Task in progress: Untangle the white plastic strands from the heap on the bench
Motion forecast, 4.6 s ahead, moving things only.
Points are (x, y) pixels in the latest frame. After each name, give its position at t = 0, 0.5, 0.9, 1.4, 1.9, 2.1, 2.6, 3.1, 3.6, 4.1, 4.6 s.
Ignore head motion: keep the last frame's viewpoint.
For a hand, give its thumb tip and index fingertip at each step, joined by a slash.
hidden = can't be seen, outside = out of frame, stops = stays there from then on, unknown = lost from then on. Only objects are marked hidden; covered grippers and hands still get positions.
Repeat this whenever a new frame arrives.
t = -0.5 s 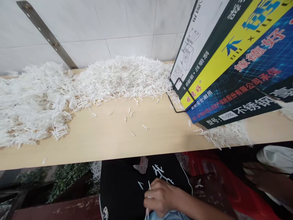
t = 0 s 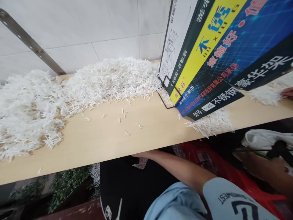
bunch of white plastic strands: (136, 183) (116, 165) (122, 144) (124, 127) (122, 133) (124, 130) (126, 126) (132, 133) (129, 131) (134, 133) (134, 131)

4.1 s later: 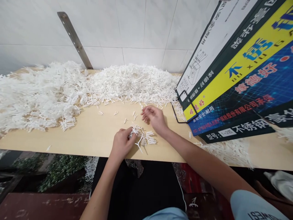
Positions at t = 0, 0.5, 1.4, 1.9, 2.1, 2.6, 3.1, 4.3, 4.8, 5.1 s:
bunch of white plastic strands: (141, 137) (141, 135) (141, 131) (142, 136) (143, 133) (142, 134) (144, 137) (101, 135) (130, 130) (133, 131)
left hand: (134, 134)/(130, 140) (134, 132)/(136, 132) (134, 131)/(134, 135) (133, 133)/(137, 131) (135, 132)/(137, 133) (134, 133)/(137, 129) (136, 136)/(136, 141) (97, 130)/(101, 131) (127, 128)/(123, 120) (132, 129)/(121, 115)
right hand: (144, 109)/(141, 109) (136, 124)/(135, 123) (138, 120)/(138, 121) (136, 120)/(132, 114) (137, 118)/(137, 119) (142, 110)/(140, 106) (145, 108)/(144, 113) (138, 125)/(134, 122) (134, 121)/(130, 128) (133, 126)/(133, 124)

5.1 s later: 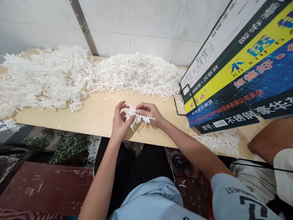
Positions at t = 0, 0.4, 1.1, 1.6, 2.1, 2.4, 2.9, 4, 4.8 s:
bunch of white plastic strands: (136, 117) (139, 112) (143, 117) (136, 116) (135, 118) (136, 118) (138, 115) (135, 110) (135, 110)
left hand: (135, 115)/(126, 102) (129, 111)/(128, 112) (142, 111)/(139, 108) (140, 108)/(140, 113) (140, 109)/(139, 115) (140, 113)/(140, 115) (143, 112)/(146, 108) (137, 104)/(138, 109) (141, 107)/(141, 113)
right hand: (137, 112)/(137, 111) (152, 104)/(151, 102) (141, 107)/(141, 106) (140, 106)/(142, 107) (143, 101)/(143, 99) (152, 95)/(151, 99) (145, 100)/(146, 106) (148, 97)/(146, 92) (145, 98)/(144, 94)

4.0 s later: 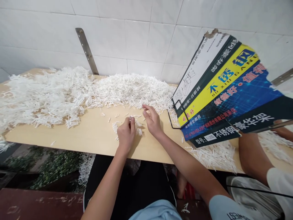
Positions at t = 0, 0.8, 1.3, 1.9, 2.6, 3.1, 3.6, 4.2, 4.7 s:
bunch of white plastic strands: (130, 125) (131, 125) (131, 124) (134, 126) (129, 123) (129, 121) (124, 124) (81, 173) (86, 171)
left hand: (133, 119)/(133, 124) (137, 122)/(137, 128) (138, 122)/(138, 128) (140, 123)/(139, 128) (136, 120)/(136, 121) (134, 119)/(134, 122) (131, 119)/(131, 121) (73, 160)/(77, 169) (89, 160)/(93, 170)
right hand: (143, 113)/(141, 108) (141, 113)/(140, 109) (139, 115)/(138, 115) (149, 105)/(147, 111) (138, 117)/(138, 121) (140, 116)/(138, 117) (150, 118)/(148, 119) (130, 129)/(128, 132) (118, 103)/(116, 102)

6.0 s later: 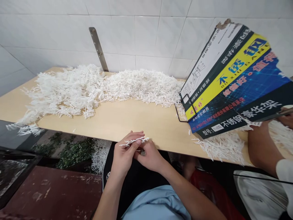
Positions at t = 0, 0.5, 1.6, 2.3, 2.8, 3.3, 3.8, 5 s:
bunch of white plastic strands: (136, 141) (145, 145) (142, 118) (144, 118) (147, 117) (147, 117) (145, 116) (154, 117)
left hand: (141, 139)/(143, 137) (133, 148)/(137, 148) (139, 120)/(139, 121) (139, 122)/(138, 122) (145, 122)/(144, 121) (145, 121)/(143, 120) (144, 115)/(144, 121) (150, 118)/(149, 122)
right hand: (133, 151)/(132, 153) (144, 148)/(136, 144) (141, 114)/(141, 115) (146, 109)/(146, 109) (152, 107)/(153, 111) (160, 103)/(160, 101) (146, 112)/(147, 115) (160, 104)/(159, 109)

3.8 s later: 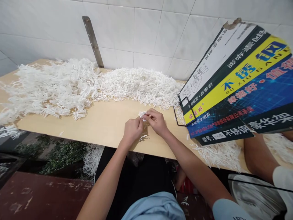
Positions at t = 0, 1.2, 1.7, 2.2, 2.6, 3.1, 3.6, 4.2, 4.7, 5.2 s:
bunch of white plastic strands: (142, 119) (152, 120) (145, 116) (143, 119) (145, 118) (143, 117) (142, 119) (143, 120) (148, 121) (149, 123)
left hand: (141, 118)/(141, 124) (147, 121)/(146, 125) (141, 118)/(141, 123) (138, 118)/(141, 124) (140, 119)/(142, 124) (139, 119)/(141, 125) (138, 119)/(139, 126) (141, 120)/(140, 128) (144, 122)/(142, 129) (145, 122)/(140, 130)
right hand: (143, 116)/(144, 118) (158, 107)/(157, 112) (152, 108)/(147, 106) (153, 106)/(151, 104) (153, 106)/(152, 112) (145, 118)/(142, 111) (153, 107)/(153, 106) (163, 103)/(160, 108) (150, 108)/(149, 115) (171, 101)/(163, 106)

